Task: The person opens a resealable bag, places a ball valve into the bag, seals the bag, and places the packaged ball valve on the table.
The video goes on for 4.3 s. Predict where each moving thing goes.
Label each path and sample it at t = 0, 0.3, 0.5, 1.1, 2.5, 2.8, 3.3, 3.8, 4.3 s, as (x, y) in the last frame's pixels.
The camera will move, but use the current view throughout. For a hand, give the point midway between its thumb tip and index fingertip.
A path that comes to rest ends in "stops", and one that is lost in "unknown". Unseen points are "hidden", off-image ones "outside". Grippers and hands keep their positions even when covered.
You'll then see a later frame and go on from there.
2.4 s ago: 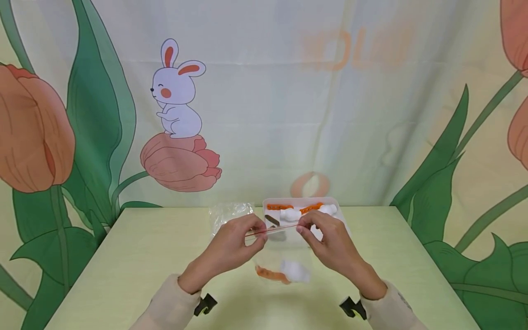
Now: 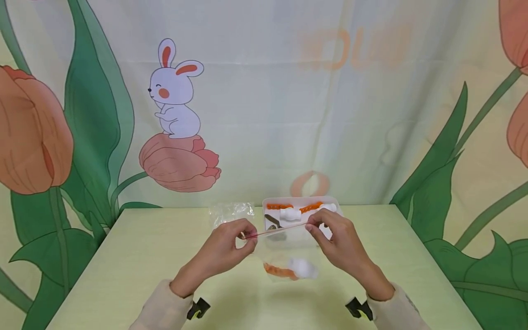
clear zip bag containing a white and orange valve: (286, 257) (287, 257) (288, 256) (286, 256) (237, 271) (227, 277) (208, 294) (195, 306) (202, 301)
left hand: (251, 232) (248, 232) (248, 231) (243, 229) (209, 238) (201, 242) (186, 254) (178, 265) (181, 258)
right hand: (297, 221) (299, 221) (299, 220) (298, 220) (267, 243) (259, 249) (245, 264) (237, 281) (238, 269)

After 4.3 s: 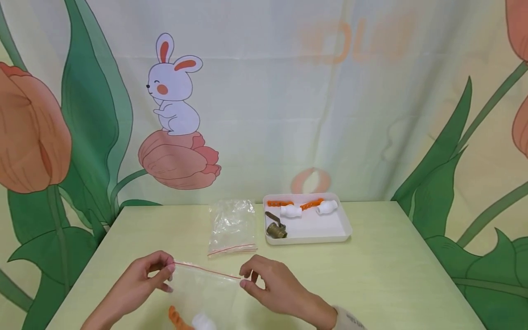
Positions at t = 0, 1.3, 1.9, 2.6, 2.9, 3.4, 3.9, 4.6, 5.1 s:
clear zip bag containing a white and orange valve: (203, 300) (212, 288) (213, 302) stops
clear zip bag with red seal: (233, 225) (233, 225) (233, 225) (233, 225) (233, 225) (233, 225) (233, 224) (236, 216) (238, 212)
left hand: (181, 257) (192, 248) (201, 230) (234, 218) (240, 218) (241, 227) (239, 233) (235, 224) (234, 208)
right hand: (239, 268) (285, 251) (292, 242) stops

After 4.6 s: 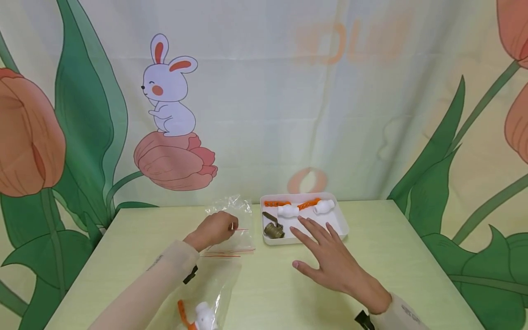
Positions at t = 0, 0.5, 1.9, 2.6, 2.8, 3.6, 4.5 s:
clear zip bag with red seal: (232, 216) (234, 211) (258, 208) (272, 211) (276, 212) (278, 218) (274, 224)
left hand: (232, 224) (231, 209) (244, 191) (260, 199) (262, 201) (259, 207) (250, 212)
right hand: (283, 236) (280, 223) (277, 198) (272, 198) (272, 200) (283, 207) (291, 213)

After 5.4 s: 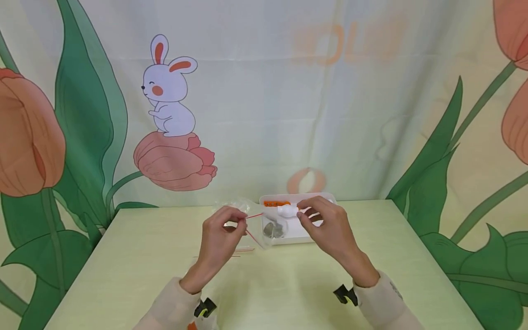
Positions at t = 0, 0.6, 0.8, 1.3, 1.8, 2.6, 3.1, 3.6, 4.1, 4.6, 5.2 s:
clear zip bag with red seal: (266, 226) (257, 227) (257, 227) (257, 229) (257, 231) (260, 236) (261, 240) (258, 242) (257, 245) stops
left hand: (242, 214) (235, 215) (235, 216) (235, 218) (236, 219) (241, 221) (241, 223) stops
right hand: (289, 207) (283, 196) (279, 192) (272, 192) (266, 192) (261, 199) (259, 204) (259, 207) (261, 211) (265, 209) (264, 204)

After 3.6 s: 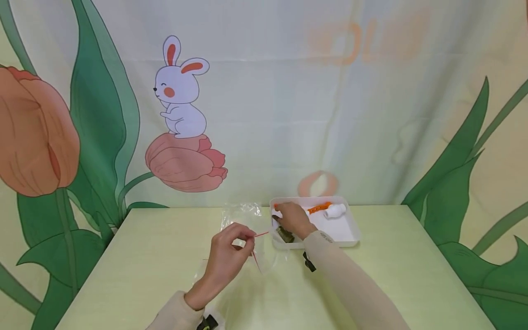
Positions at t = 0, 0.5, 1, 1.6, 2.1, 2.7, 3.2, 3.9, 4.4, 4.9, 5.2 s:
brass ball valve: (285, 235) (284, 234) (284, 234) (286, 234) (295, 232) (293, 230) (298, 227) (302, 227) (310, 225) (318, 232) (316, 249)
left hand: (250, 229) (249, 231) (247, 231) (249, 230) (252, 230) (251, 229) (249, 225) (253, 222) (256, 220) (260, 219) (264, 218)
right hand: (269, 210) (270, 214) (275, 212) (274, 207) (278, 202) (288, 202) (290, 198) (296, 194) (304, 192) (308, 194) (300, 201)

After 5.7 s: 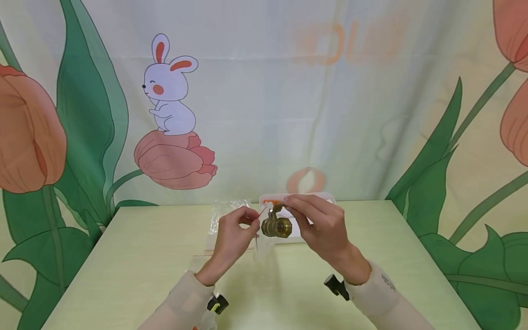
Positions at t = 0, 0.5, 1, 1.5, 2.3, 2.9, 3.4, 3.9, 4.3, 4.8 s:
clear zip bag with red seal: (266, 235) (270, 235) (274, 238) (274, 239) (272, 242) (271, 251) (270, 250) (269, 246) (266, 239) (261, 234)
brass ball valve: (276, 226) (279, 229) (277, 236) (272, 244) (269, 249) (268, 265) (267, 263) (267, 260) (263, 257) (257, 252)
left hand: (254, 213) (256, 214) (259, 214) (259, 214) (264, 215) (263, 215) (260, 212) (258, 210) (253, 206) (247, 203)
right hand: (277, 200) (278, 204) (273, 211) (266, 217) (265, 223) (266, 222) (267, 217) (272, 206) (277, 209) (272, 225)

